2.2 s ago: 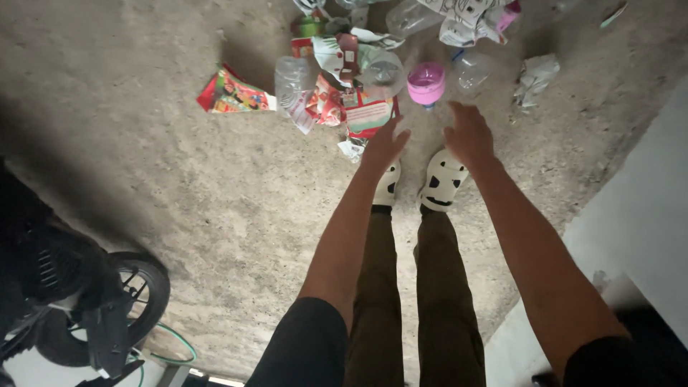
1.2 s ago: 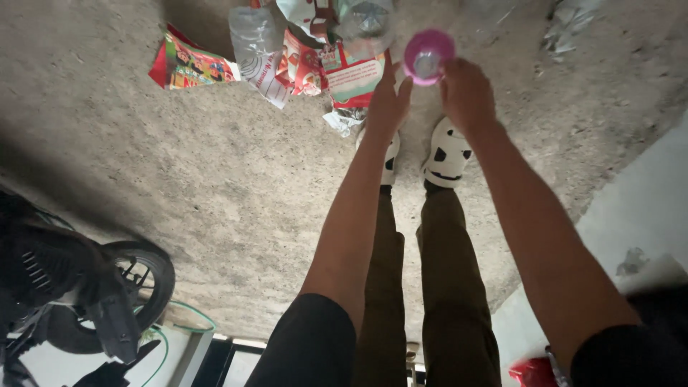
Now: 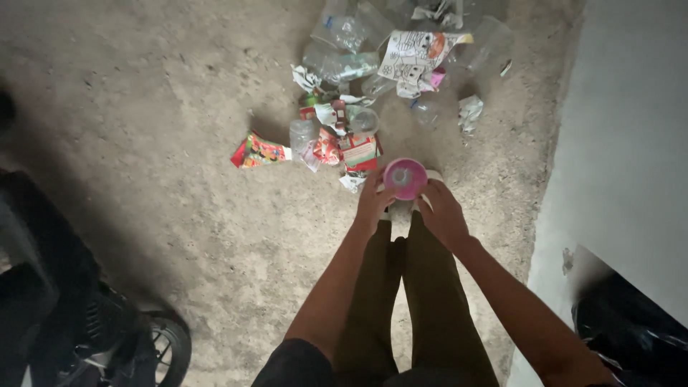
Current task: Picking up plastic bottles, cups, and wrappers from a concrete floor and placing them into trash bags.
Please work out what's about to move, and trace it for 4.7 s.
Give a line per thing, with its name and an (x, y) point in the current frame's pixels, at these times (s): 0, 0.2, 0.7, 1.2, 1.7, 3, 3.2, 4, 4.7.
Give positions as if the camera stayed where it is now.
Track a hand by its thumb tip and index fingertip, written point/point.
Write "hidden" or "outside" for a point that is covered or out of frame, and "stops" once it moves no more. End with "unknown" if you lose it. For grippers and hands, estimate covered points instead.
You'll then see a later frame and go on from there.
pink plastic cup-shaped container: (405, 178) (405, 184) (422, 220) (430, 253) (490, 305) (589, 310) (657, 303) (652, 294) (652, 294)
left hand: (396, 187)/(385, 167) (394, 199)/(384, 169) (406, 237)/(397, 191) (408, 269)/(418, 218) (479, 321)/(497, 271) (658, 371)/(636, 330) outside (559, 309)/(550, 288) (428, 259)/(420, 240)
right hand: (419, 200)/(421, 190) (418, 208)/(421, 196) (441, 263)/(443, 250) (443, 310)/(455, 300) (503, 374)/(514, 365) (595, 343)/(588, 337) (664, 350)/(678, 348) (575, 337)/(578, 325) (489, 308)/(492, 293)

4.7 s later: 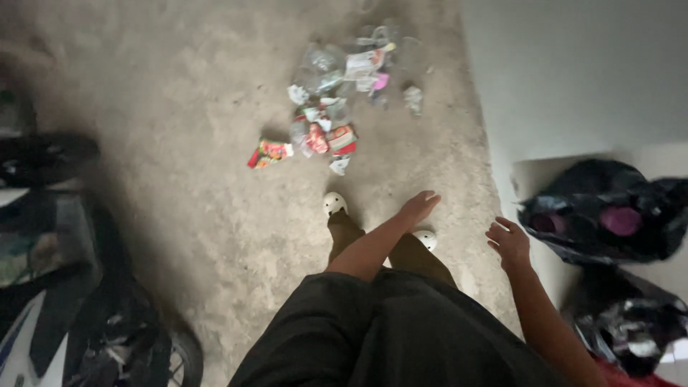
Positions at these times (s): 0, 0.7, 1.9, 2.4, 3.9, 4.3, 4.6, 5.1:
clear ribbed plastic bottle: (338, 111) (338, 111) (338, 111) (338, 111) (320, 122) (322, 127) (323, 138) (345, 189)
left hand: (441, 197)/(434, 191) (309, 197)/(311, 193) (325, 144)/(319, 139) (324, 128)/(317, 129) (314, 139)/(318, 130) (314, 138)/(318, 133) (313, 148)/(320, 148) (330, 178)/(342, 177)
right hand: (494, 224)/(495, 218) (381, 196)/(385, 188) (341, 130)/(339, 122) (328, 114)/(335, 106) (345, 118)/(343, 123) (352, 136)/(347, 138) (359, 152)/(349, 151) (379, 205)/(368, 197)

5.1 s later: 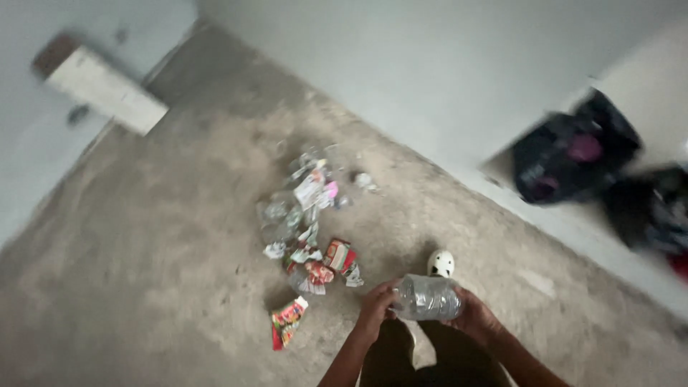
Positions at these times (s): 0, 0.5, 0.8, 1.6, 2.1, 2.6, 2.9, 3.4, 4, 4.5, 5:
clear ribbed plastic bottle: (427, 298) (519, 328) (614, 340) outside outside outside outside outside outside (661, 123) (658, 120)
black trash bag of plastics: (573, 151) (573, 151) (573, 151) (573, 151) (564, 193) (560, 175) (558, 171) (562, 167) (582, 153) (600, 144) (589, 153)
left hand: (395, 295)/(402, 285) (465, 293)/(473, 290) (529, 287)/(533, 285) (575, 266)/(565, 263) (594, 218)/(581, 215) (592, 188)/(583, 180) (585, 177)/(571, 169) (575, 165)/(568, 158) (575, 130)/(564, 125) (587, 132)/(585, 119) (567, 149)/(568, 132)
right hand: (459, 286)/(439, 285) (552, 325)/(521, 314) (644, 345)/(601, 330) outside outside outside/(676, 221) (687, 183)/(667, 192) (663, 169)/outside (665, 157)/outside (618, 155)/(632, 144) (632, 201)/(623, 185)

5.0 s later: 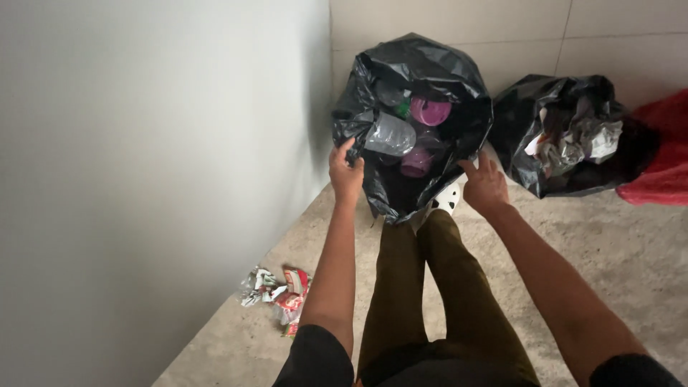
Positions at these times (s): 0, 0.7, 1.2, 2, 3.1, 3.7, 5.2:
black trash bag of plastics: (414, 126) (417, 132) (449, 149) (449, 149) (449, 149) (449, 149) hidden
left hand: (361, 159)/(352, 138) (390, 175)/(372, 158) (432, 208)/(421, 185) (424, 306)/(406, 285) outside outside (325, 316)/(322, 311)
right hand: (472, 181)/(459, 161) (467, 184)/(458, 160) (472, 195)/(467, 169) (447, 287)/(428, 263) (416, 362)/(393, 345) (376, 321)/(356, 306) (326, 273)/(316, 266)

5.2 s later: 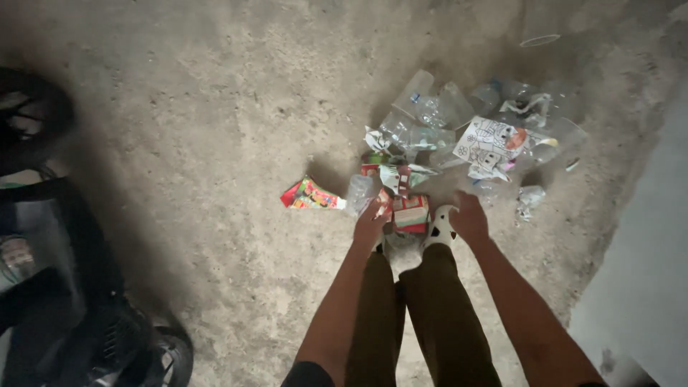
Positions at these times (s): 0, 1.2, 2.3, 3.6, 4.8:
clear plastic cup with green print: (430, 140) (430, 140) (397, 115) (448, 150) outside
left hand: (387, 213)/(383, 202) (387, 135)/(378, 121) (381, 124)/(375, 114) (398, 149)/(398, 134) (463, 293)/(476, 280)
right hand: (452, 208)/(456, 190) (410, 144)/(413, 119) (403, 141)/(411, 119) (446, 183)/(470, 165) outside

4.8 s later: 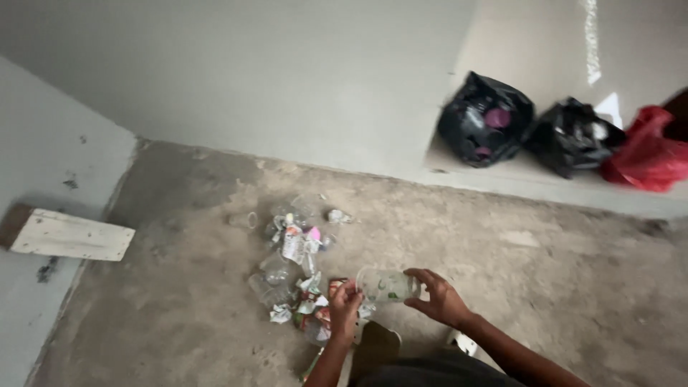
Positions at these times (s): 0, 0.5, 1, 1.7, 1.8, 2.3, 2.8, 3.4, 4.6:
clear plastic cup with green print: (387, 286) (510, 284) (562, 287) (551, 225) (550, 217) (553, 164) (522, 124) (496, 100) (496, 100)
left hand: (363, 295)/(359, 284) (477, 279)/(471, 263) (530, 282)/(526, 266) (524, 210)/(526, 200) (524, 201)/(525, 190) (534, 157)/(525, 148) (527, 124)/(514, 122) (512, 103)/(501, 109) (483, 214)/(470, 217)
right hand: (407, 304)/(407, 271) (551, 305)/(552, 278) (618, 307)/(614, 291) (598, 230)/(596, 227) (596, 219)/(594, 216) (595, 156)/(594, 159) (542, 111)/(550, 112) (518, 94)/(522, 88) (507, 183)/(500, 173)

